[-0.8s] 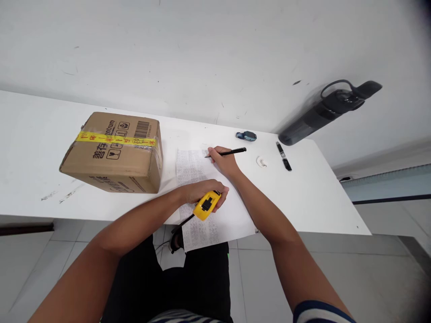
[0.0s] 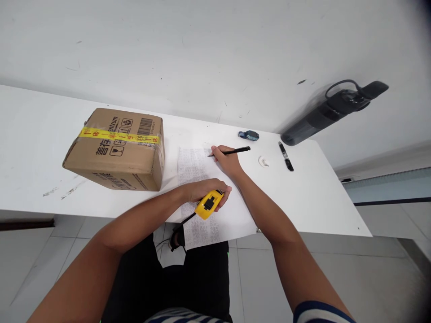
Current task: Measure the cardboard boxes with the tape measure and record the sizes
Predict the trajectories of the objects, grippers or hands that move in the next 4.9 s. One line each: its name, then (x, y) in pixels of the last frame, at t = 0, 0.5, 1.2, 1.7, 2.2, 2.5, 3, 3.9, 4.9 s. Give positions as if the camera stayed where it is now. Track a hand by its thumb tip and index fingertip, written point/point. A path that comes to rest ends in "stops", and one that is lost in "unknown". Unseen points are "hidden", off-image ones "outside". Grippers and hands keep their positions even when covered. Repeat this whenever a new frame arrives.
cardboard box with yellow tape: (119, 148) (119, 148) (119, 148) (119, 148) (119, 148) (119, 148) (119, 148) (127, 167) (128, 171)
yellow tape measure: (209, 204) (209, 203) (210, 204) (207, 208) (192, 239) (142, 281) (17, 109) (130, 143) (88, 111)
thin black pen: (230, 152) (231, 152) (233, 152) (217, 159) (200, 161) (195, 186) stops
left hand: (227, 189)/(220, 203) (228, 188)/(221, 201) (228, 188)/(222, 202) (219, 192)/(219, 207) (190, 214)/(206, 231) (84, 176)/(138, 250) outside (73, 158)/(72, 134) (75, 158)/(63, 145)
right hand: (211, 146)/(213, 158) (212, 146)/(213, 158) (214, 145)/(215, 157) (212, 151)/(209, 147) (210, 152)/(200, 146) (202, 227)/(183, 170) outside/(39, 130) (126, 167)/(132, 136) (65, 116)/(100, 98)

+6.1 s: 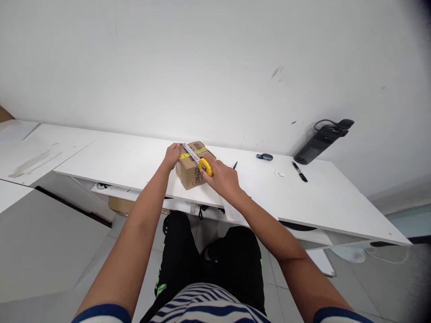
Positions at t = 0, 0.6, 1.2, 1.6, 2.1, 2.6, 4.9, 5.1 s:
cardboard box with yellow tape: (193, 165) (193, 170) (181, 176) (181, 181) (183, 176) (184, 175) (186, 153) (186, 153)
yellow tape measure: (205, 167) (182, 145) (181, 151) (160, 163) (203, 158) (192, 157) (227, 156) (228, 156)
thin black pen: (235, 166) (235, 166) (235, 166) (235, 166) (235, 166) (235, 166) (256, 166) (256, 166)
left hand: (180, 145)/(184, 145) (177, 148)/(180, 146) (156, 174)/(155, 171) (165, 173)/(158, 165) (165, 172)/(168, 165) (167, 171)/(170, 164) (221, 145)/(228, 153) (221, 145)/(229, 152)
right hand: (201, 170)/(203, 156) (180, 150)/(182, 134) (177, 154)/(183, 144) (162, 169)/(157, 155) (202, 166)/(197, 153) (194, 164)/(188, 149) (246, 157)/(243, 165) (243, 159)/(244, 168)

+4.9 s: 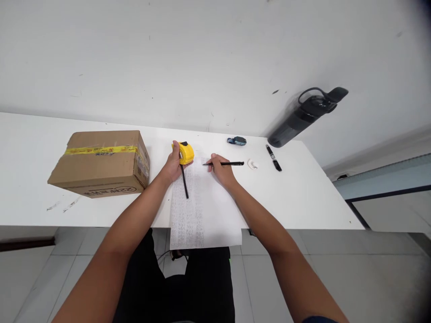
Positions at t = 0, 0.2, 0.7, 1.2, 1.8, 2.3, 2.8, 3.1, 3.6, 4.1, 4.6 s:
yellow tape measure: (185, 153) (186, 153) (185, 153) (186, 154) (186, 153) (186, 153) (186, 152) (186, 152) (186, 153) (186, 153) (194, 166)
thin black pen: (225, 163) (225, 163) (223, 164) (223, 164) (224, 164) (225, 163) (227, 162) (229, 161) (232, 160) (216, 160) (207, 153)
left hand: (174, 138)/(187, 148) (174, 138)/(188, 147) (173, 138)/(188, 147) (173, 138)/(188, 147) (172, 137)/(188, 147) (174, 137)/(188, 147) (174, 137)/(189, 147) (174, 137)/(189, 147) (174, 137)/(189, 147) (175, 138)/(189, 148) (202, 160)/(195, 163)
right hand: (211, 154)/(207, 165) (208, 157)/(209, 169) (208, 159)/(211, 171) (209, 158)/(211, 170) (210, 157)/(211, 169) (211, 157)/(210, 168) (214, 156)/(214, 167) (213, 156)/(212, 167) (225, 146)/(215, 157) (220, 157)/(218, 149) (213, 160)/(207, 152)

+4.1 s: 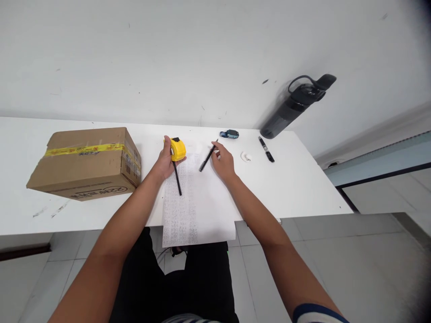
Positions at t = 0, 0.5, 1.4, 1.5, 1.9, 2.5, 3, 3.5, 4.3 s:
cardboard box with yellow tape: (90, 162) (90, 162) (90, 162) (90, 162) (90, 162) (105, 178) (104, 175) (108, 174) (115, 173)
yellow tape measure: (177, 150) (186, 163) hidden outside (6, 156) (96, 156) (111, 154) (51, 139) (130, 194)
thin black pen: (209, 155) (199, 149) (172, 187) stops
left hand: (164, 134)/(180, 144) (193, 156)/(187, 159) unknown
right hand: (212, 151)/(210, 143) (205, 155)/(199, 148) unknown

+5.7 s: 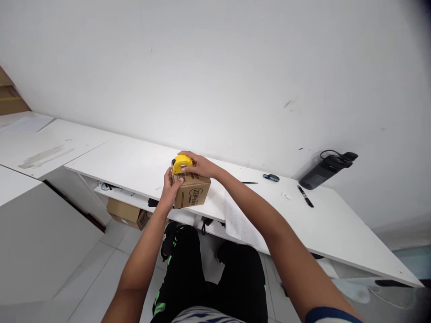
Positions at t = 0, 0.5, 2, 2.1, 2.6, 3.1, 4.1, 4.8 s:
cardboard box with yellow tape: (191, 187) (195, 188) (197, 185) (196, 185) (201, 169) stops
yellow tape measure: (182, 163) (190, 161) (189, 162) (191, 156) (267, 175) (243, 178) stops
thin black pen: (249, 183) (249, 183) (249, 183) (249, 183) (249, 183) (249, 183) (266, 182) (267, 181)
left hand: (182, 177)/(170, 166) (186, 174)/(184, 161) (188, 172)/(184, 161) (187, 172)/(182, 162) (198, 165)/(184, 156) (242, 166)/(242, 173) (241, 169)/(241, 172) (241, 169)/(241, 173)
right hand: (184, 169)/(178, 155) (189, 167)/(187, 153) (190, 167)/(189, 155) (192, 163)/(192, 150) (269, 176)/(269, 169) (261, 180)/(255, 176) (255, 176)/(256, 184) (257, 177)/(257, 184)

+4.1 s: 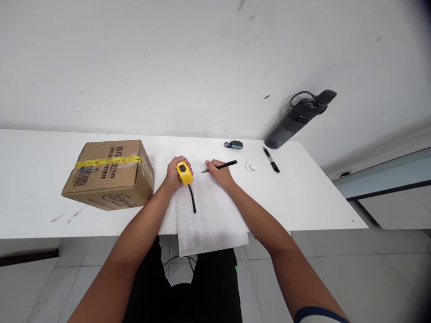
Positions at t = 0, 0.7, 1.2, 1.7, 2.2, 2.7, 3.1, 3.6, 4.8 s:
yellow tape measure: (185, 172) (185, 172) (185, 173) (185, 173) (185, 173) (186, 173) (185, 173) (186, 174) (63, 198)
thin black pen: (220, 166) (222, 165) (222, 166) (224, 166) (224, 166) (224, 165) (220, 168) (212, 167) (167, 244)
right hand: (206, 161)/(209, 171) (208, 162)/(211, 171) (210, 161)/(211, 171) (211, 161)/(211, 171) (212, 161)/(213, 171) (211, 161)/(214, 172) (211, 159)/(211, 160) (214, 165)/(211, 156) (33, 240)/(66, 181)

